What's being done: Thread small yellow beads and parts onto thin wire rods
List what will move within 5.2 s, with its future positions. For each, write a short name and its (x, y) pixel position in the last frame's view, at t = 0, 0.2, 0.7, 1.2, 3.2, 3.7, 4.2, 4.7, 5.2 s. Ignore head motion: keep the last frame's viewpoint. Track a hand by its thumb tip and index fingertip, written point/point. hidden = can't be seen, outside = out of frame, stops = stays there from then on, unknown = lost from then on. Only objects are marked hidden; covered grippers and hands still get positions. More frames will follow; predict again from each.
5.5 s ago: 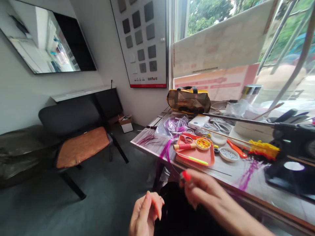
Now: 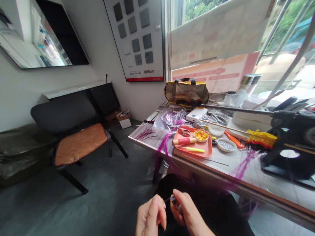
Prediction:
thin wire rod: (166, 201) (166, 200) (166, 200) (166, 200) hidden hidden (162, 193) (160, 197) (176, 201)
small yellow bead piece: hidden hidden hidden hidden hidden hidden hidden (171, 206) (183, 189)
right hand: (173, 186)/(180, 218) (172, 186)/(180, 219) (173, 185)/(179, 218) (173, 185)/(179, 219) (195, 131)/(196, 130) (195, 129)/(197, 129) (193, 129)/(194, 131) (173, 202)/(174, 211) (186, 189)/(186, 196)

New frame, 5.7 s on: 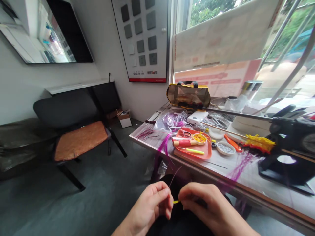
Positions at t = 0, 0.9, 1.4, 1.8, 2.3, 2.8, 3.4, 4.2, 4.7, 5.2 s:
thin wire rod: (172, 182) (172, 183) (179, 184) (176, 183) (179, 184) (181, 183) (180, 184) (174, 187) (178, 193) (178, 195)
small yellow bead piece: (176, 202) (176, 190) (176, 197) (179, 192) (178, 194) (179, 193) (179, 190) (178, 184) (183, 193) (179, 195)
left hand: (172, 187)/(170, 199) (174, 188)/(172, 200) (179, 194)/(174, 206) (178, 192)/(174, 204) (180, 196)/(182, 206) (181, 199)/(184, 207) (180, 198)/(180, 207) (178, 194)/(175, 199) (174, 209)/(182, 209) (174, 209)/(179, 210)
right hand: (181, 199)/(181, 210) (181, 199)/(177, 191) (177, 194)/(180, 202) (176, 196)/(173, 198) (175, 191)/(175, 201) (176, 190)/(176, 199) (176, 189)/(176, 199) (179, 209)/(168, 196) (190, 226)/(176, 220) outside

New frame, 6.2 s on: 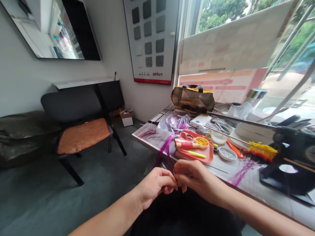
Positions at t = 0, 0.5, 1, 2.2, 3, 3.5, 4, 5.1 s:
thin wire rod: (176, 180) (172, 171) (171, 170) (176, 172) (180, 179) (178, 174) (180, 180) hidden
left hand: (175, 185)/(177, 188) (172, 187)/(179, 192) (176, 178)/(172, 181) (172, 184)/(180, 187) (180, 182)/(176, 182) (177, 184)/(183, 189) (180, 183)/(177, 183) unknown
right hand: (174, 178)/(178, 182) (169, 171)/(174, 175) (178, 184)/(174, 188) (174, 173)/(179, 176) (185, 197)/(178, 194) (178, 173)/(180, 178) (187, 194)/(179, 192) (176, 178)/(171, 175)

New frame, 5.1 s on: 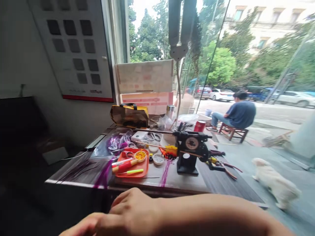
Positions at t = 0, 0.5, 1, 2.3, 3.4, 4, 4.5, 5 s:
right hand: outside/(99, 235) outside (92, 231)/(100, 235) outside outside outside outside outside

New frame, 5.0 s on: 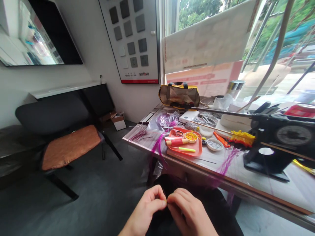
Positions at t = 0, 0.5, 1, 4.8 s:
thin wire rod: (167, 201) (168, 198) (168, 198) (169, 194)
left hand: (165, 203)/(164, 204) (168, 192)/(166, 198) (168, 202)/(165, 201) (161, 194)/(163, 211)
right hand: (169, 202)/(168, 210) (171, 201)/(169, 208) (173, 199)/(168, 206) (174, 203)/(168, 202)

